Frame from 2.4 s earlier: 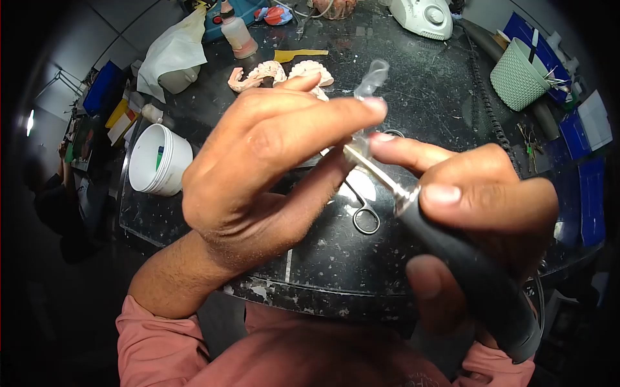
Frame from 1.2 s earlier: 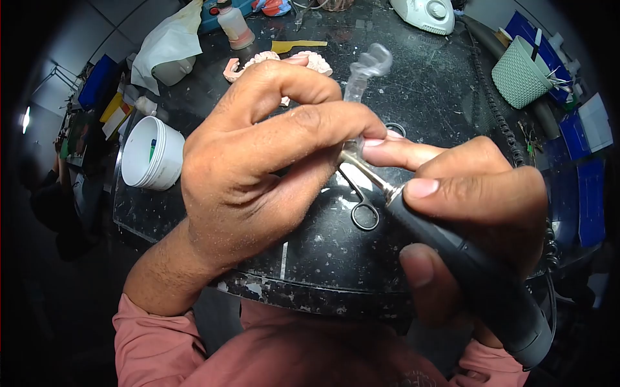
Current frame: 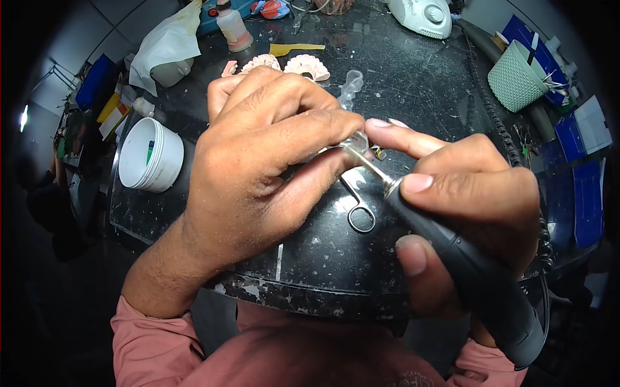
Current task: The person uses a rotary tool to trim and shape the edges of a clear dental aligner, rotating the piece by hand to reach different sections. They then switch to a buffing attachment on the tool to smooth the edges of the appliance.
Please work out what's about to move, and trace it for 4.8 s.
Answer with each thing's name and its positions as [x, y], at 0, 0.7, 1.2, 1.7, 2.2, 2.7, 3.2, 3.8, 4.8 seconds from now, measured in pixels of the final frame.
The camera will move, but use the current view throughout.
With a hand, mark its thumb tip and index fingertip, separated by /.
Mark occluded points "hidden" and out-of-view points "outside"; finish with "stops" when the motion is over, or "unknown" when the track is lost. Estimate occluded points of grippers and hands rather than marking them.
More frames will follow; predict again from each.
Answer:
clear dental aligner: [350, 106] [346, 114] [357, 130] [354, 142] [377, 116] [369, 118] [354, 136] [335, 105] [362, 111]
dark gray rotary tool: [459, 257] [466, 253] [474, 256] [512, 209] [502, 199] [500, 202] [480, 209] [490, 221] [458, 246]
left hand: [320, 157]/[343, 130] [336, 164]/[348, 135] [339, 159]/[344, 139] [362, 162]/[336, 139] [395, 165]/[348, 57] [353, 160]/[346, 69] [358, 190]/[364, 66] [336, 138]/[333, 50] [338, 143]/[319, 83]
right hand: [395, 272]/[435, 180] [392, 246]/[439, 168] [404, 254]/[447, 166] [424, 252]/[484, 123] [408, 183]/[484, 130] [410, 163]/[418, 110] [395, 175]/[413, 151] [434, 228]/[486, 140] [395, 243]/[449, 163]

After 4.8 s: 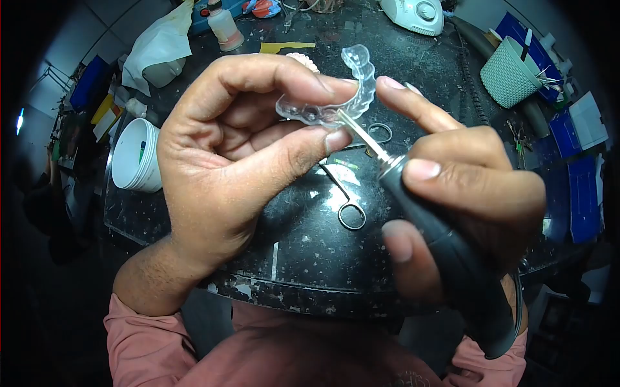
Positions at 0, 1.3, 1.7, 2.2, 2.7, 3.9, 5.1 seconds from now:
dark gray rotary tool: [446, 242] [451, 248] [429, 262] [424, 259] [407, 262] [412, 273] [417, 283]
left hand: [324, 139]/[303, 79] [323, 157]/[325, 101] [310, 152]/[322, 114] [310, 150]/[322, 113] [324, 150]/[324, 114] [312, 147]/[326, 107] [325, 157]/[329, 118]
right hand: [381, 238]/[435, 156] [369, 260]/[426, 173] [349, 272]/[397, 193] [346, 256]/[392, 184] [337, 255]/[371, 196] [334, 266]/[382, 198] [345, 283]/[386, 218]

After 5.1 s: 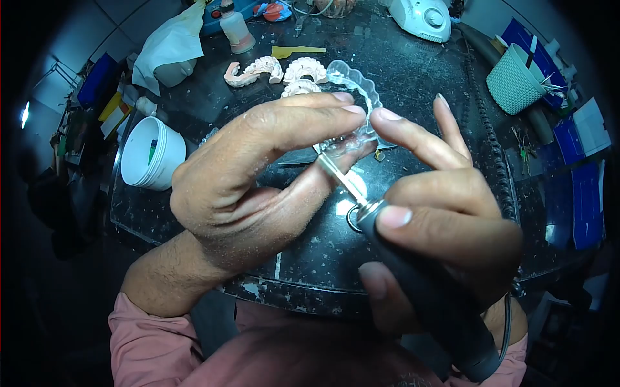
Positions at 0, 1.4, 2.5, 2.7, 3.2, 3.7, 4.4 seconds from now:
clear dental aligner: [364, 111] [362, 117] [378, 99] [381, 100] [376, 105] [369, 112] [375, 152]
dark gray rotary tool: [426, 279] [437, 269] [451, 279] [452, 276] [455, 270] [450, 267] [482, 217]
left hand: [337, 159]/[344, 122] [331, 156]/[332, 120] [334, 155]/[339, 123] [334, 155]/[344, 127] [332, 157]/[337, 124] [334, 159]/[332, 127] [359, 192]/[366, 133]
right hand: [357, 280]/[398, 216] [359, 272]/[405, 200] [377, 273]/[429, 201] unknown

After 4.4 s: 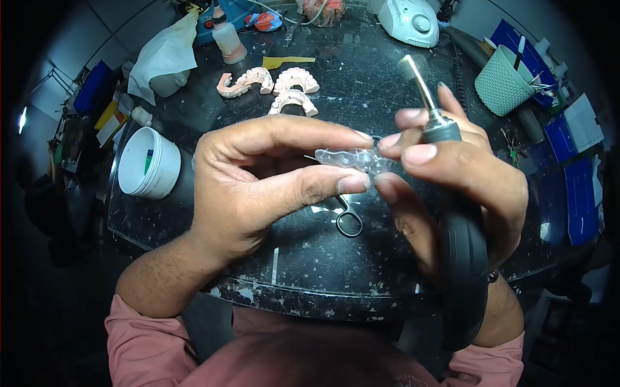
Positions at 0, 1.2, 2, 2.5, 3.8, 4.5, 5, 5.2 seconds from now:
clear dental aligner: [356, 160] [378, 155] [338, 129] [343, 139] [348, 127] [384, 154] [350, 117] [349, 115]
dark gray rotary tool: [461, 218] [460, 216] [439, 250] [429, 261] [480, 245] [492, 175] [470, 199] [465, 199]
left hand: [343, 198]/[348, 142] [367, 191]/[348, 90] [334, 162]/[310, 47] [329, 167]/[291, 73] [329, 167]/[303, 122] [334, 130]/[359, 123] [289, 95]/[330, 94] [292, 97]/[326, 88]
right hand: [389, 183]/[408, 148] [374, 185]/[415, 183] [386, 242]/[427, 178] [354, 268]/[409, 191] [437, 282]/[508, 172] [424, 147]/[454, 83] [434, 193]/[456, 118] [417, 190]/[447, 123]

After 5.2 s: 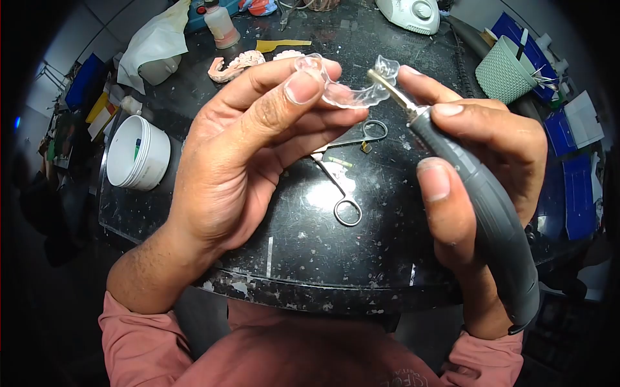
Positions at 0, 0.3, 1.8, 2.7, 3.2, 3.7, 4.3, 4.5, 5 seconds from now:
clear dental aligner: [349, 94] [361, 97] [375, 83] [364, 86] [359, 82] [340, 81] stops
dark gray rotary tool: [480, 189] [480, 196] [485, 200] [463, 224] [452, 235] [425, 241] [416, 248] [423, 251] [415, 262]
left hand: [285, 72]/[323, 65] [299, 79]/[325, 62] [320, 143]/[331, 94] [327, 132]/[317, 80] [333, 139]/[318, 87] [324, 141]/[308, 112] [328, 146]/[306, 116] [322, 145]/[309, 116] [308, 136]/[305, 120]
right hand: [426, 176]/[460, 103] [434, 187]/[469, 119] [427, 193]/[458, 128] [388, 217]/[447, 139] [371, 214]/[424, 143] [344, 237]/[340, 171] [337, 240]/[338, 187] [334, 234]/[385, 159] [341, 252]/[382, 183]

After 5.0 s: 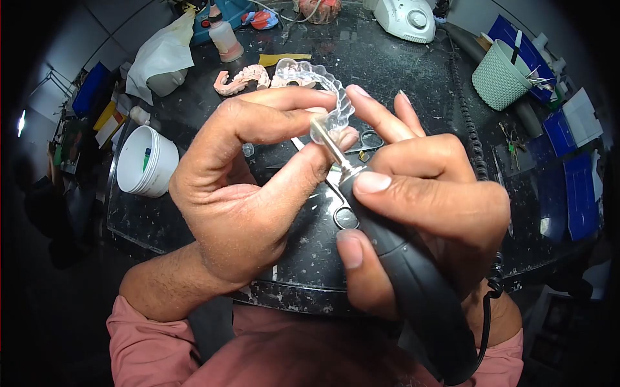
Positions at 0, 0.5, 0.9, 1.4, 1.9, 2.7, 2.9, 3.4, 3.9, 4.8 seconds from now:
clear dental aligner: [335, 97] [339, 95] [349, 96] [353, 96] [381, 136] [367, 137] [364, 134] [363, 130] [359, 132] [355, 128]
dark gray rotary tool: [403, 256] [414, 249] [434, 252] [444, 253] [490, 176] [471, 197] [475, 186] [418, 236] [422, 247] [425, 245]
left hand: [306, 145]/[302, 131] [309, 143]/[308, 128] [318, 157]/[305, 126] [331, 165]/[305, 126] [354, 170]/[349, 120] [343, 153]/[371, 112] [343, 142]/[370, 107] [344, 164]/[363, 121] [337, 156]/[356, 123] [334, 161]/[352, 118]
right hand: [336, 249]/[368, 184] [333, 238]/[384, 162] [346, 256]/[420, 173] [387, 275]/[438, 161] [411, 155]/[437, 69] [379, 186]/[419, 111] [412, 202]/[443, 76] [364, 218]/[413, 163] [362, 240]/[414, 187] [359, 228]/[413, 177]

